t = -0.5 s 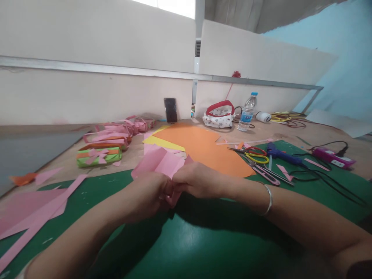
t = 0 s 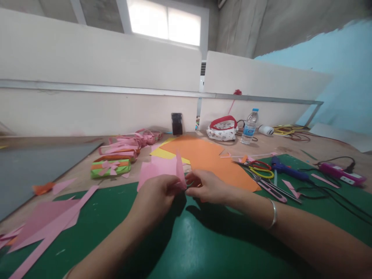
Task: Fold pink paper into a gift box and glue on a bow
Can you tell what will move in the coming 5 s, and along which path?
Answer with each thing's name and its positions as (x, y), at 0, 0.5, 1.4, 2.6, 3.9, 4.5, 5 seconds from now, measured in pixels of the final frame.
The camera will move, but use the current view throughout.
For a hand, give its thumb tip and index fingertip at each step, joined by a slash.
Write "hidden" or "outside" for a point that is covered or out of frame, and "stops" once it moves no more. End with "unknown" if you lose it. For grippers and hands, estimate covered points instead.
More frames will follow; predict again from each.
partly folded pink paper box: (166, 170) (174, 164) (165, 160) (167, 162) (172, 177) (185, 145) (183, 153)
left hand: (179, 189)/(179, 196) (182, 186)/(181, 192) (180, 183)/(181, 183) (182, 179)/(179, 184) (180, 185)/(176, 184) (164, 163)/(154, 159) (168, 170)/(171, 162)
right hand: (187, 193)/(185, 185) (189, 188)/(187, 183) (187, 184)/(188, 175) (186, 182)/(192, 173) (180, 191)/(178, 184) (198, 159)/(193, 159) (195, 165)/(191, 164)

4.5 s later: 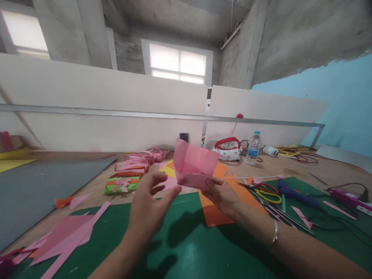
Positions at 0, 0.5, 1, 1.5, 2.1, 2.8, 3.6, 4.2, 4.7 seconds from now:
partly folded pink paper box: (194, 166) (192, 173) (192, 172) (180, 187) (173, 199) (174, 194) (198, 180) (200, 183) (200, 183)
left hand: (177, 182)/(168, 178) (179, 189)/(182, 182) (186, 194)/(176, 183) (174, 183)/(180, 180) (161, 183)/(163, 180) (173, 187)/(172, 187) (186, 195)/(188, 192) (187, 196)/(187, 199) (186, 193)/(186, 184)
right hand: (206, 180)/(201, 179) (203, 185)/(198, 183) (203, 184)/(199, 185) (200, 194)/(196, 190) (193, 204)/(184, 203) (186, 216)/(174, 205) (197, 200)/(192, 192) (201, 204)/(192, 193) (200, 209)/(193, 199)

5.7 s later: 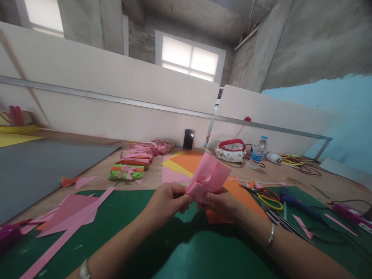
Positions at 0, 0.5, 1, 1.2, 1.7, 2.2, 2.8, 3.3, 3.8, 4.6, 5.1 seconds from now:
partly folded pink paper box: (206, 178) (205, 180) (205, 178) (205, 179) (204, 180) (203, 180) (199, 185) (199, 185) (196, 186) (194, 181) (194, 180)
left hand: (197, 199)/(196, 205) (197, 197)/(200, 195) (194, 189)/(187, 185) (194, 192)/(192, 193) (192, 186)/(183, 171) (203, 201)/(202, 200) (204, 203)/(197, 205) (198, 189)/(192, 204) unknown
right hand: (205, 197)/(197, 194) (203, 200)/(197, 193) (202, 199)/(195, 186) (201, 200)/(195, 188) (201, 202)/(194, 192) (199, 204)/(195, 196) (200, 191)/(198, 197) (208, 178)/(209, 197) (204, 183)/(204, 194) (197, 199)/(195, 195) (196, 195)/(194, 194)

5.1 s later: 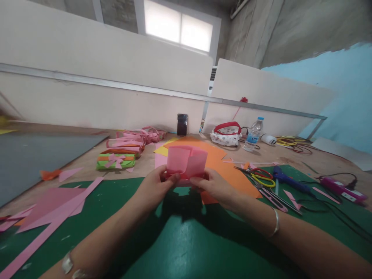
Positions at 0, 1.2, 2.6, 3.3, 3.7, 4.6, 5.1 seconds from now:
partly folded pink paper box: (186, 165) (184, 177) (183, 180) (184, 178) (187, 180) stops
left hand: (187, 173)/(182, 174) (176, 202)/(176, 203) (179, 189)/(170, 198) (173, 201)/(168, 197) (173, 202)/(168, 198) (172, 200)/(164, 201) (177, 198)/(170, 199)
right hand: (189, 179)/(187, 178) (189, 199)/(194, 204) (193, 188)/(193, 194) (186, 195)/(184, 198) (204, 193)/(202, 188) (205, 202)/(208, 202) (205, 203)/(208, 203)

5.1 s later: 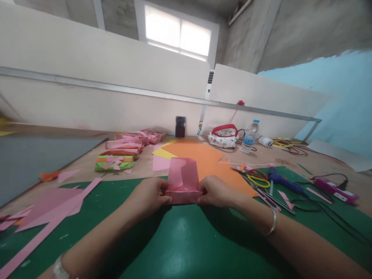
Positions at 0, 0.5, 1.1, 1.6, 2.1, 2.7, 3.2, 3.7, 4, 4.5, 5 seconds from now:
partly folded pink paper box: (183, 181) (183, 178) (184, 172) (185, 176) (189, 186) (181, 195) (177, 181) (191, 163) (193, 165) (197, 172) (193, 171)
right hand: (200, 203)/(204, 203) (195, 192)/(193, 183) (196, 184)/(192, 184) (196, 170)/(195, 175) (202, 163)/(202, 172) (193, 174)/(193, 176) (186, 194)/(181, 185) (194, 175)/(191, 175) (193, 178)/(191, 174) (195, 183)/(193, 174) (192, 184)/(191, 174)

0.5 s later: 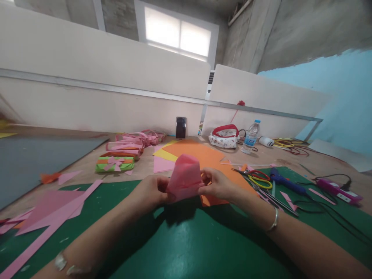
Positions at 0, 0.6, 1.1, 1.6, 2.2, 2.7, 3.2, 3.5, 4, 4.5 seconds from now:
partly folded pink paper box: (185, 179) (186, 174) (187, 178) (191, 188) (183, 196) (179, 183) (192, 164) (195, 166) (199, 173) (195, 172)
right hand: (197, 193)/(195, 184) (198, 185)/(194, 186) (198, 171)/(197, 176) (204, 164)/(204, 173) (195, 176)/(195, 178) (188, 196)/(183, 186) (196, 176)/(193, 176) (195, 180)/(193, 175) (198, 185)/(195, 175) (194, 185)/(192, 176)

